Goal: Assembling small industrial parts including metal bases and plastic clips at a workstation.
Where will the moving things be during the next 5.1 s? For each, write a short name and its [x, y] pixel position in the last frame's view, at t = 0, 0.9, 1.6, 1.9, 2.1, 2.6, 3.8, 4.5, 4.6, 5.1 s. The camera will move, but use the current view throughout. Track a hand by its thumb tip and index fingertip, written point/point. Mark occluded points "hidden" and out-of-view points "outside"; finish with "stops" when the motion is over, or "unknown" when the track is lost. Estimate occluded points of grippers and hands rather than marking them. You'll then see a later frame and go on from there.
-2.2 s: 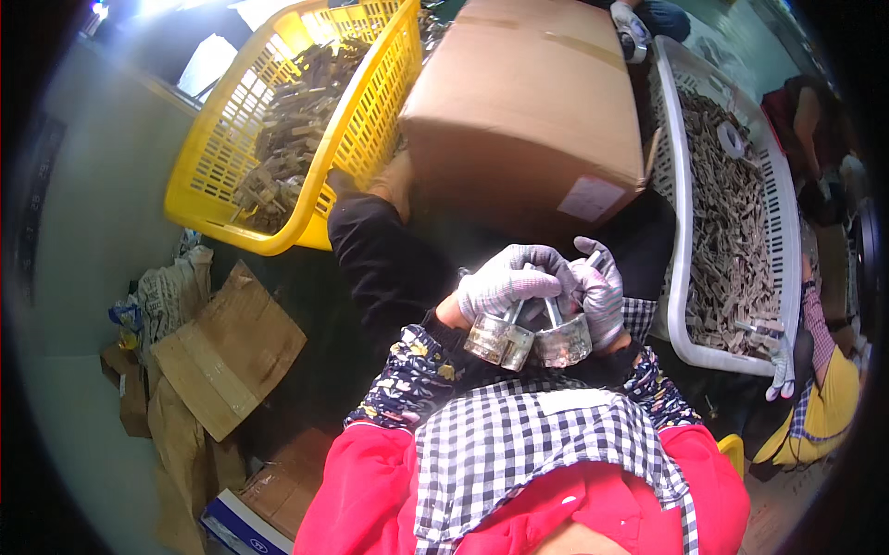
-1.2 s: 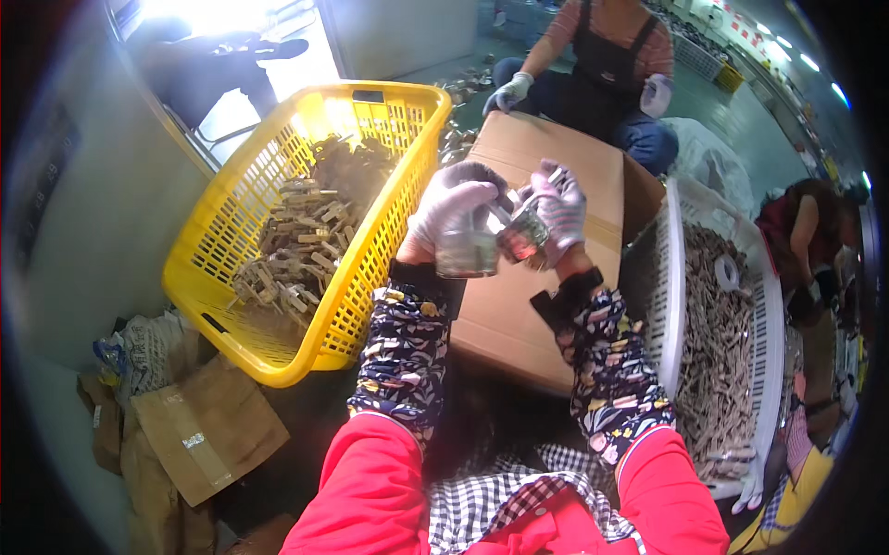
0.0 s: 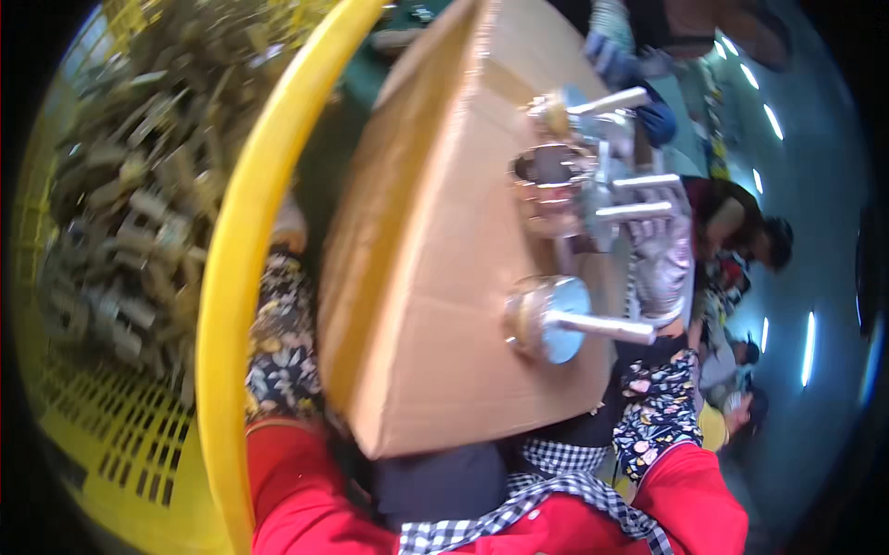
large cardboard box: [465, 250] [619, 264] [619, 264] [619, 264] [619, 264] [619, 264] [569, 241] [522, 213] [520, 215] [541, 214]
round metal base with stem: hidden hidden [658, 454] [744, 199] [675, 141] [678, 131] stops
left hand: [289, 208]/[289, 179] [501, 365]/[498, 324] [585, 232]/[556, 208] [649, 303]/[643, 258] [674, 233]/[632, 165] [623, 73]/[595, 64] [549, 401]/[595, 362] [447, 315]/[345, 222] [467, 302]/[363, 215] [477, 375]/[443, 327]
right hand: [681, 225]/[666, 185] [426, 378]/[423, 360] [638, 405]/[648, 395] [711, 156]/[714, 140] [651, 92]/[643, 77] [697, 193]/[659, 147] [585, 354]/[586, 332] [571, 344]/[572, 314] stops

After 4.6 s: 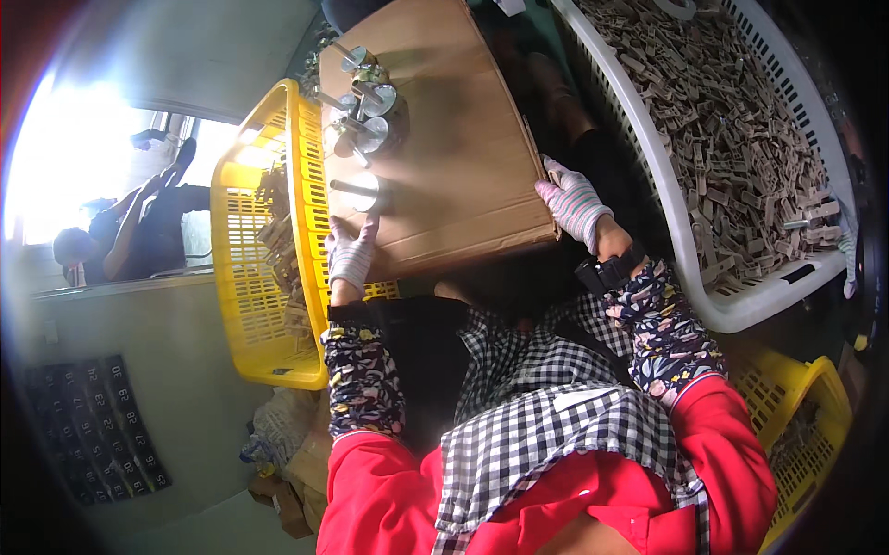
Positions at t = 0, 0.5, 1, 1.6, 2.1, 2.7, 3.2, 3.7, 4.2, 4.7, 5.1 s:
left hand: [377, 215]/[329, 215] [401, 245]/[381, 232] [508, 0]/[512, 15] outside/[494, 1] [466, 2]/[479, 10] outside outside [472, 62]/[471, 60] [429, 67]/[424, 59] [413, 111]/[406, 92] [419, 199]/[410, 174]
right hand: [539, 183]/[544, 160] [535, 183]/[540, 161] [702, 115]/[706, 88] [632, 83]/[632, 49] outside outside outside outside outside/[488, 4] [446, 3]/outside outside

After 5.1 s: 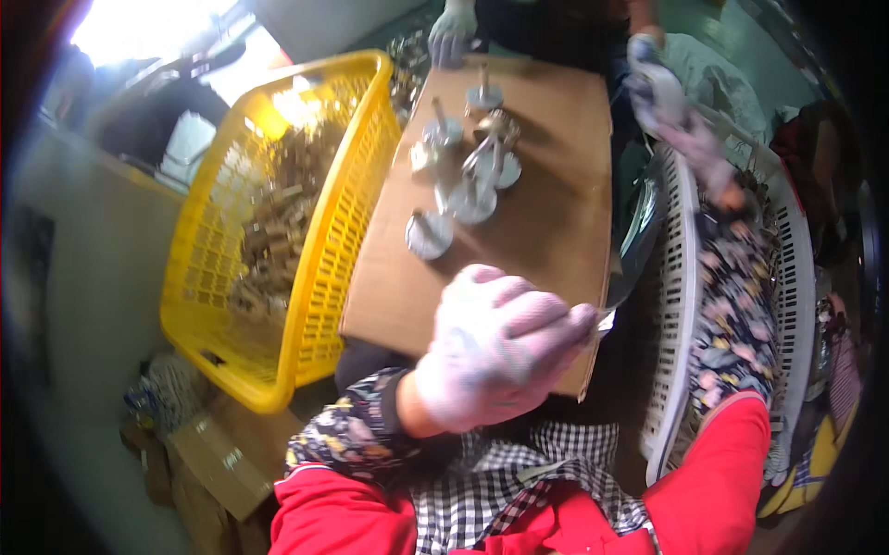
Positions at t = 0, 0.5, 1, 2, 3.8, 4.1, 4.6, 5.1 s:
roll of clear tape: [656, 94] [629, 409] [549, 412] [630, 357] [608, 360] [598, 347] [596, 336] [597, 334]
small utility knife: hidden hidden hidden hidden hidden [629, 311] [625, 330] [626, 357]
left hand: [570, 341]/[587, 321] [380, 243]/[386, 249] [367, 244]/[366, 242] [581, 369]/[600, 349] [632, 417]/[598, 377] [617, 358]/[607, 352] [612, 349]/[613, 349] [588, 336]/[596, 326]
right hand: [657, 125]/[656, 108] [632, 338]/[648, 335] [565, 317]/[603, 321] [621, 320]/[623, 332] [652, 156]/[637, 172] [642, 323]/[641, 329] [624, 351]/[627, 337] [620, 361]/[615, 344]

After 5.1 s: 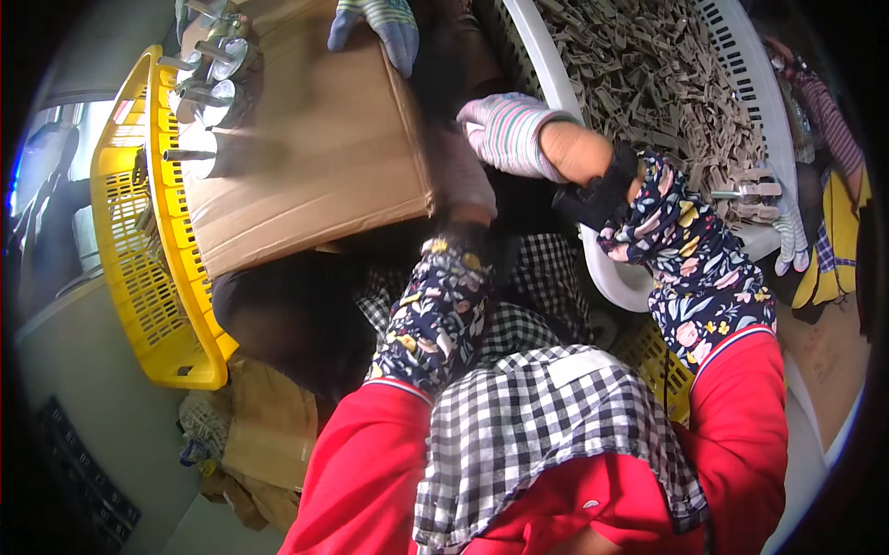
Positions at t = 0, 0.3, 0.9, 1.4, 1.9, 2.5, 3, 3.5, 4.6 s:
roll of clear tape: [444, 128] hidden hidden hidden [488, 304] [323, 273] [298, 302] [123, 128] hidden
small utility knife: [469, 126] [451, 133] [455, 141] [497, 115] [479, 146] [463, 175] [289, 223] outside outside
left hand: [431, 134]/[445, 122] [457, 140]/[454, 126] [450, 133]/[455, 121] [495, 168]/[509, 155] [468, 344]/[484, 328] [279, 279]/[307, 238] [234, 317]/[319, 250] [121, 187]/[129, 85] unknown
right hand: [457, 133]/[454, 122] [454, 140]/[454, 131] [474, 157]/[484, 152] [491, 102]/[474, 96] [434, 148]/[426, 137] [454, 187]/[450, 181] [288, 257]/[280, 230] [201, 23]/[193, 13] outside/[135, 26]

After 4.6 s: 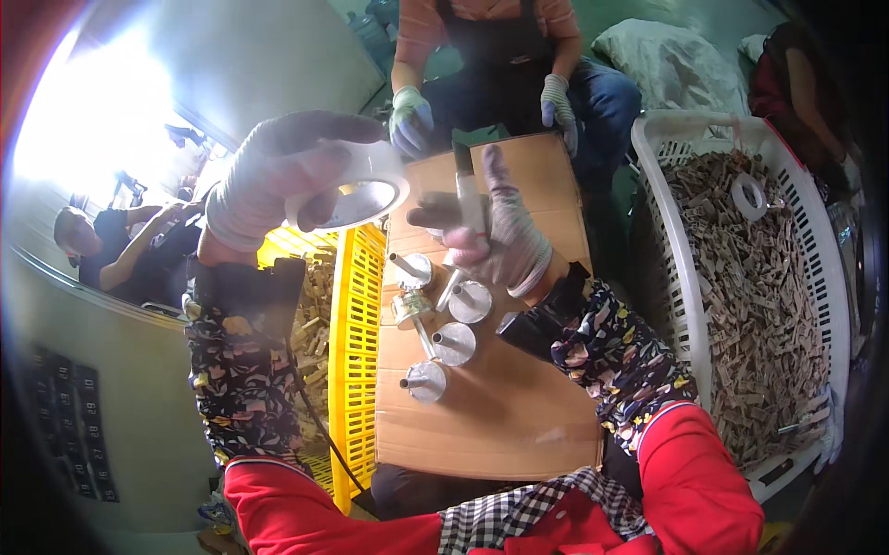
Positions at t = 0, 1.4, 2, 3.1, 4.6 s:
roll of clear tape: [349, 186] [387, 162] [359, 215] [407, 221] hidden
left hand: [343, 150]/[367, 133] [407, 138]/[404, 135] [382, 198]/[380, 193] [413, 190]/[420, 192] [434, 225]/[431, 232]
right hand: [484, 152]/[427, 193] [565, 208]/[559, 199] [590, 179]/[584, 179] [596, 186]/[611, 177] [403, 182]/[407, 179]

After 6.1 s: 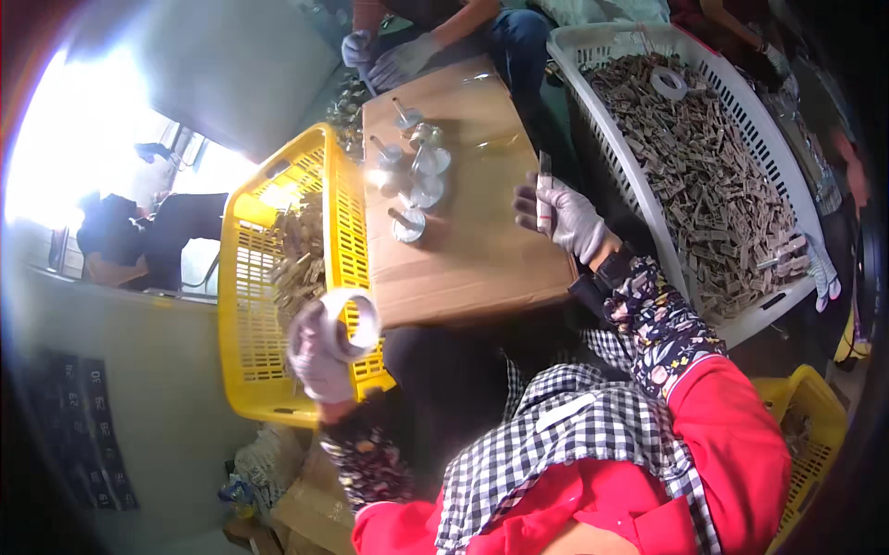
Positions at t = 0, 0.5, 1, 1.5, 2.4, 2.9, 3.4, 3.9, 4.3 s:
roll of clear tape: [350, 323] [418, 356] [486, 196] [492, 130] [471, 69] [464, 57] [479, 59] hidden hidden
small utility knife: [543, 191] [568, 251] [565, 199] [564, 195] hidden hidden [454, 139] stops
left hand: [317, 314]/[318, 305] [373, 330]/[390, 320] [450, 156]/[466, 158] [466, 92]/[476, 99] [463, 61]/[470, 54] [477, 65]/[472, 52] [522, 250]/[553, 260] [561, 281]/[579, 293] [550, 270]/[564, 274]
right hand: [538, 194]/[531, 184] [566, 255]/[560, 235] [556, 213]/[552, 202] [557, 215]/[550, 203] [478, 138]/[479, 123] [471, 57]/[472, 50] [562, 226]/[564, 224] [574, 304]/[575, 302] [568, 299]/[567, 297]

